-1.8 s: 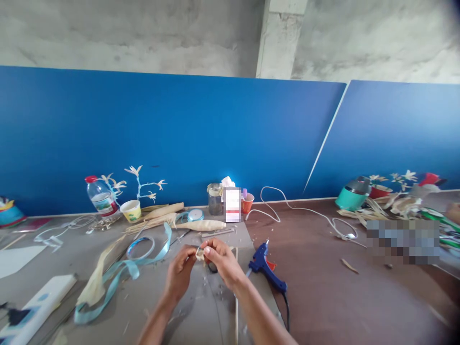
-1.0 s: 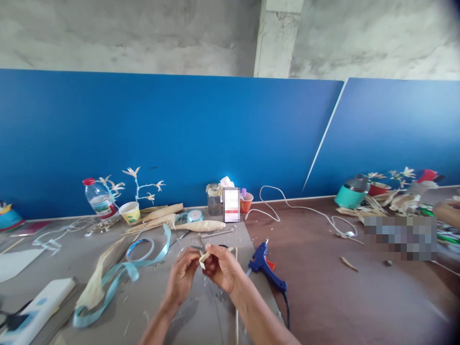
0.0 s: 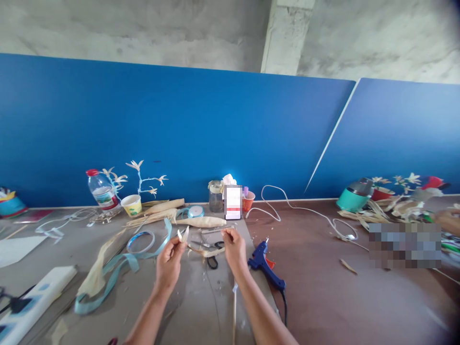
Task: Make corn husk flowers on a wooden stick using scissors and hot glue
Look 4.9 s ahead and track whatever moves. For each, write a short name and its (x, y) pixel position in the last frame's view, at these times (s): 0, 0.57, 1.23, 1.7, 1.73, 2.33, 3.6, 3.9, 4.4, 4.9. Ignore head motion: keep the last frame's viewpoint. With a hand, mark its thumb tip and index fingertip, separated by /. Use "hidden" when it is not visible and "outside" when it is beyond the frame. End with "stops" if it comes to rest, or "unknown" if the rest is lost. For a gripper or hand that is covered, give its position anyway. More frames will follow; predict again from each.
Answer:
small corn husk flower: (183, 237) (184, 235) (190, 240) (189, 241) (189, 240) (198, 248) (196, 248) (196, 247) (202, 262) (205, 276)
wooden stick: (234, 307) (234, 307) (235, 298) (226, 287) (223, 281) (226, 256) (231, 249) (225, 247) hidden hidden
left hand: (185, 242)/(185, 242) (186, 242)/(186, 240) (190, 246)/(191, 245) (190, 246)/(191, 248) (190, 246)/(191, 248) (193, 248)/(196, 251) (193, 249)/(195, 253) (197, 253)/(196, 257) (202, 271)/(199, 277) (205, 276)/(205, 280)
right hand: (224, 232)/(222, 236) (224, 232)/(221, 227) (236, 256)/(235, 258) (207, 236)/(205, 232) (203, 238)/(201, 234) (202, 242)/(204, 260) (220, 235)/(227, 256) (219, 231)/(215, 247) (205, 252)/(207, 272) (202, 263)/(207, 278)

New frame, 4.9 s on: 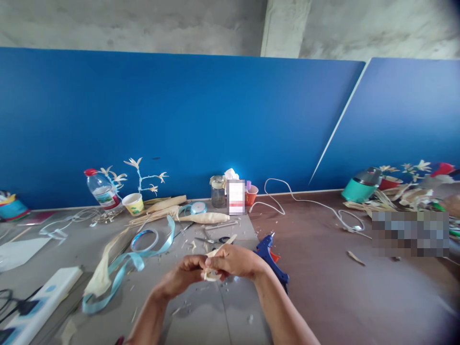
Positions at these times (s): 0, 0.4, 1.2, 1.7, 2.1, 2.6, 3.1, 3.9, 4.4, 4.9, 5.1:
small corn husk flower: (210, 274) (208, 273) (202, 251) (204, 251) (201, 246) (182, 235) (192, 249) (192, 252) (178, 236) (175, 230) (178, 231)
wooden stick: hidden hidden (210, 270) (224, 266) (236, 263) (234, 259) (198, 299) (200, 300) (201, 286) (218, 276) (215, 276)
left hand: (210, 274)/(211, 278) (208, 272)/(205, 278) (191, 250)/(198, 250) (196, 253)/(203, 253) (196, 249)/(201, 249) (181, 242)/(184, 241) (184, 251)/(187, 247) (191, 254)/(192, 251) (177, 241)/(180, 243) (180, 238)/(185, 242) (181, 238)/(185, 241)
right hand: (206, 261)/(212, 276) (217, 251)/(230, 275) (207, 241)/(204, 280) (201, 255)/(203, 273) (202, 254)/(203, 267) (205, 248)/(206, 260) (200, 239)/(179, 282) (194, 247)/(189, 264) (201, 248)/(192, 255) (210, 239)/(210, 240) (209, 240)/(211, 244)

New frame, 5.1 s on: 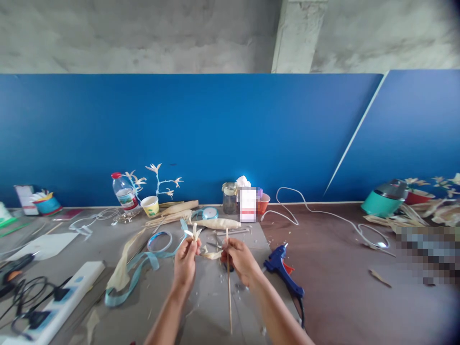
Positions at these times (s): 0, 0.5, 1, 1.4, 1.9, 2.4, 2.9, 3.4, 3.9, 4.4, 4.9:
small corn husk flower: (194, 233) (199, 235) (201, 236) (211, 239) (216, 241) (215, 243) (216, 244) (220, 250) (221, 254) (225, 260) (217, 252)
wooden stick: (229, 281) (220, 294) stops
left hand: (197, 240)/(200, 244) (200, 241)/(203, 243) (203, 242)/(206, 244) (211, 247)/(213, 249) (215, 251)/(219, 249) (215, 250)/(217, 254) (218, 251)/(219, 253) (217, 252)/(218, 255) (218, 256)/(220, 259) (221, 258)/(223, 262) (211, 251)/(214, 254)

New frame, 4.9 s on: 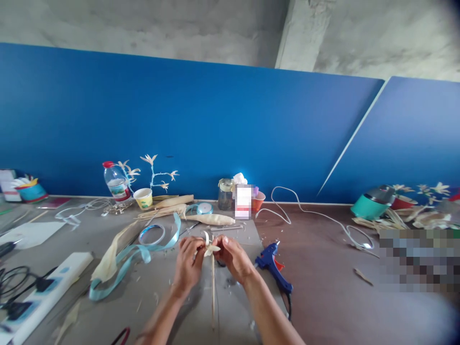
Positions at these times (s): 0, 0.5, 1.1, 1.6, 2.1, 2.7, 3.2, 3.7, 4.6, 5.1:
small corn husk flower: (210, 247) (205, 247) (201, 246) (201, 245) (195, 241) (197, 240) (196, 241) (192, 242) (185, 228) (187, 229)
left hand: (204, 246)/(207, 249) (201, 245)/(203, 248) (195, 243)/(199, 245) (196, 243)/(198, 245) (192, 241)/(195, 244) (192, 244)/(197, 243) (191, 244)/(196, 243) (192, 245)/(196, 242) (188, 235)/(190, 230) (192, 236)/(191, 233)
right hand: (223, 238)/(214, 248) (210, 248)/(215, 254) (214, 238)/(211, 255) (201, 253)/(206, 262) (224, 229)/(221, 240) (300, 281)/(297, 287) (299, 278)/(291, 281) (293, 274)/(298, 291) (280, 272)/(278, 272) (283, 270)/(280, 266)

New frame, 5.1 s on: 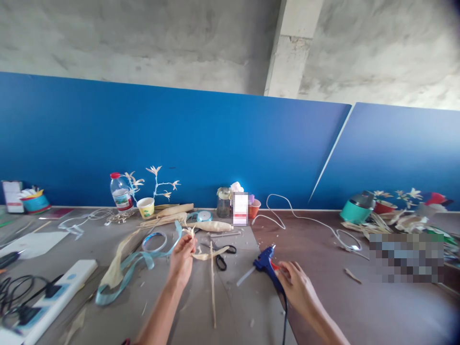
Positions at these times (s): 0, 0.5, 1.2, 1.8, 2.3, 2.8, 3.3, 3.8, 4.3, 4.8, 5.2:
small corn husk flower: (190, 233) (188, 232) (178, 229) (195, 246) (192, 249) (191, 241) (190, 233) (187, 249) (183, 243) (179, 238) (179, 238)
corn husk strip: (212, 254) (212, 254) (203, 244) (220, 240) stops
left hand: (195, 239)/(194, 236) (193, 237)/(191, 236) (186, 235)/(185, 235) (198, 248)/(198, 247) (192, 249)/(192, 255) (199, 243)/(193, 253) (198, 244)/(194, 240) (197, 245)/(194, 251) (199, 240)/(199, 240) (176, 233)/(175, 229) (201, 240)/(204, 242)
right hand: (279, 269)/(276, 267) (232, 248)/(239, 263) (208, 245)/(205, 248) (221, 230)/(224, 235) (219, 233)/(221, 238) (220, 233)/(222, 239) (222, 232)/(223, 238) (223, 232)/(224, 237) stops

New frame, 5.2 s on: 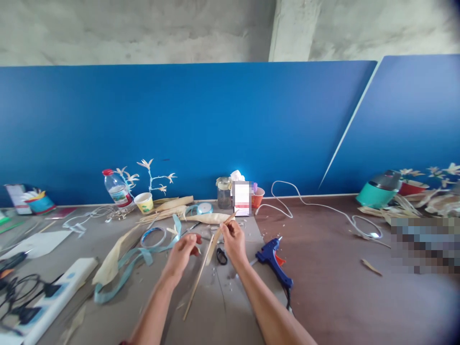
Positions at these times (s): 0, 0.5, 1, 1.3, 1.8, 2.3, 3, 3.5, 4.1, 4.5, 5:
corn husk strip: (215, 239) (212, 238) (194, 222) (198, 220) (200, 227) (188, 223) (187, 223) (211, 227) (215, 225) (212, 228) (202, 233)
black-handled scissors: (220, 251) (220, 251) (219, 251) (218, 251) (215, 245) (206, 248) (197, 241) (206, 235) (216, 228) (213, 230) (211, 230)
left hand: (196, 236)/(200, 238) (210, 250)/(208, 257) (197, 237)/(198, 243) (200, 239)/(198, 247) (204, 244)/(204, 251) (196, 238)/(196, 244) (192, 235)/(197, 246) (210, 245)/(205, 253) (205, 242)/(207, 253) (211, 249)/(208, 255) (204, 241)/(202, 252)
right hand: (222, 224)/(223, 230) (220, 226)/(219, 229) (222, 247)/(223, 241) (226, 250)/(225, 244) (222, 246)/(219, 240) (208, 244)/(210, 246) (204, 248)/(202, 239) unknown

